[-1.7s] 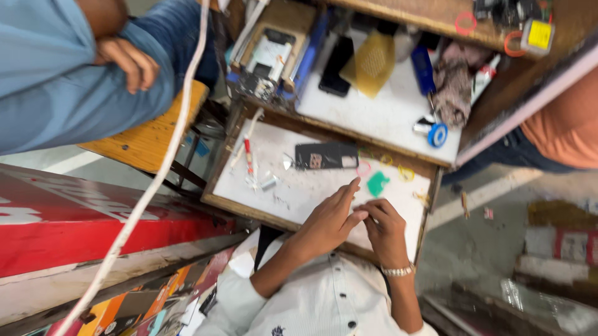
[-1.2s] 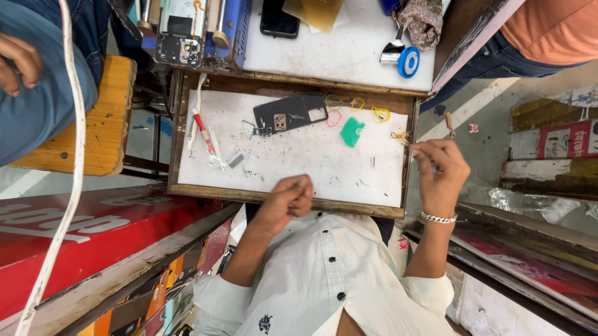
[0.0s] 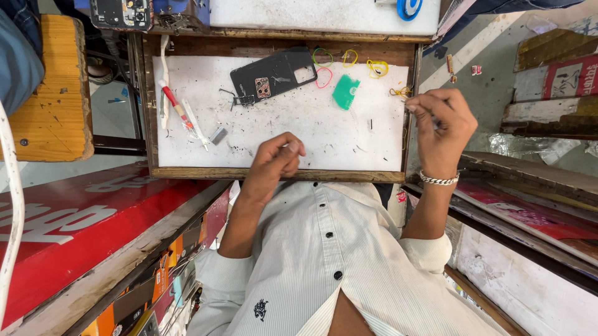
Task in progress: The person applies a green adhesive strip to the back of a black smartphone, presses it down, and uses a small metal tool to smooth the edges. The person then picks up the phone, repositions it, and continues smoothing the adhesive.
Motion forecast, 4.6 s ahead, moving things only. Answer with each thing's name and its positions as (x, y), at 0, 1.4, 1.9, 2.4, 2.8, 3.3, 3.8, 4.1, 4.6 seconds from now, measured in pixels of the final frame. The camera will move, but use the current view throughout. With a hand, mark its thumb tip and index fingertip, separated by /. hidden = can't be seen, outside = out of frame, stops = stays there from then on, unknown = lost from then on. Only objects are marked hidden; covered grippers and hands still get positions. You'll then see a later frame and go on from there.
black smartphone with cracked screen: (121, 12) (121, 12) (121, 12) (121, 12) (120, 16) (118, 20) stops
left hand: (295, 144)/(300, 157) (313, 147)/(319, 158) (260, 124)/(270, 137) (237, 136)/(247, 145) (214, 126)/(221, 130) (136, 67)/(149, 57) (111, 9)/(137, 22) (107, 10)/(136, 27) (109, 13)/(136, 27)
right hand: (413, 102)/(413, 96) (383, 119)/(382, 112) (422, 107)/(424, 106) (395, 115)/(394, 110) (379, 123)/(378, 118) (372, 121)/(369, 116) (350, 134)/(346, 128) stops

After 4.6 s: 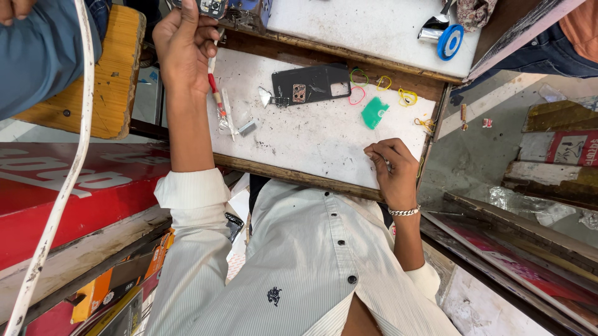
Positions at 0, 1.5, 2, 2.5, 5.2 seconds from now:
black smartphone with cracked screen: (207, 7) hidden hidden hidden (226, 10)

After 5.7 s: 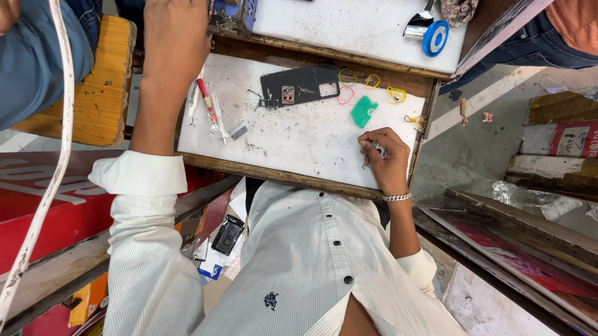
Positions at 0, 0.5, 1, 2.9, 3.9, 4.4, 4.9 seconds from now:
small green and white wire spool: (379, 148) (380, 149) (379, 148) (380, 151) (410, 171) (413, 166) (398, 166)
right hand: (361, 142)/(360, 138) (362, 142)/(361, 138) (361, 143)/(360, 137) (363, 146)/(362, 142) (395, 157)/(396, 158) (398, 149)/(399, 150) (378, 152)/(380, 154)

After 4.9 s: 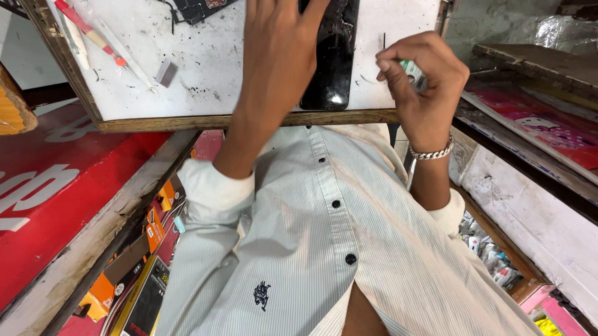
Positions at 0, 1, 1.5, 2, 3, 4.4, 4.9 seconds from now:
small green and white wire spool: (412, 74) (379, 118) (364, 137) (426, 95) (412, 104) (525, 53) hidden
right hand: (378, 55)/(382, 58) (388, 87)/(381, 83) (338, 151)/(333, 136) (386, 83)/(392, 77) (374, 91)/(371, 94) (489, 33)/(468, 33) (417, 100)/(399, 102)

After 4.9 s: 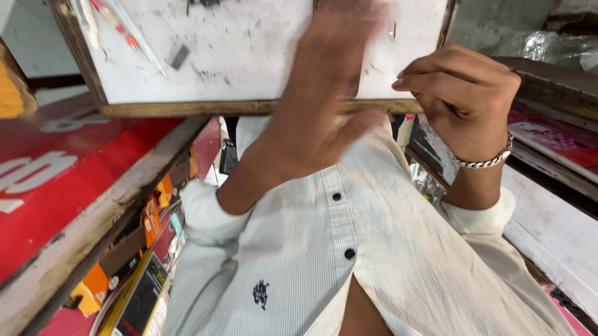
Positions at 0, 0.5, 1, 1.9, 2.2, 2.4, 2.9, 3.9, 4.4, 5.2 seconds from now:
small green and white wire spool: hidden hidden hidden (378, 112) (390, 94) (377, 97) (398, 40) (399, 42) (400, 43) (394, 54)
left hand: (361, 108)/(347, 34) (228, 146)/(222, 136) (300, 165)/(306, 178) (326, 115)/(337, 65) (322, 115)/(313, 114) (316, 95)/(310, 100) (317, 45)/(319, 37) (326, 1)/outside (338, 8)/(315, 2) (331, 12)/(313, 9)
right hand: (425, 83)/(409, 83) (445, 69)/(430, 79) (449, 74)/(431, 82) (350, 119)/(350, 109) (358, 106)/(377, 87) (355, 112)/(346, 85) (368, 56)/(379, 38) (388, 37)/(378, 22) (388, 47)/(370, 26) (373, 56)/(362, 40)

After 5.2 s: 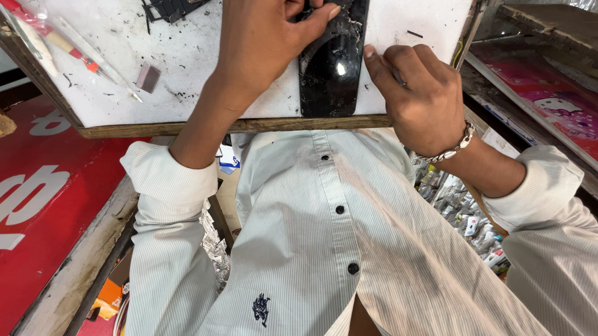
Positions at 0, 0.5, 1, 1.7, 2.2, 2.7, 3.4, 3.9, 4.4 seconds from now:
small green and white wire spool: (405, 68) (400, 76) (391, 75) (394, 73) hidden hidden (386, 19) (382, 22) (404, 18)
left hand: (330, 10)/(308, 9) (321, 20)/(301, 21) (315, 11)/(292, 14) outside/(297, 14) (305, 23)/(282, 27) (298, 100)/(283, 60) (312, 127)/(291, 65) (314, 127)/(292, 76) (315, 125)/(296, 58)
right hand: (380, 67)/(368, 50) (382, 66)/(367, 53) (343, 115)/(362, 49) (342, 114)/(362, 42) (380, 55)/(386, 49) (381, 10)/(361, 2) (373, 19)/(359, 18) (362, 22)/(357, 24) (378, 14)/(361, 16)

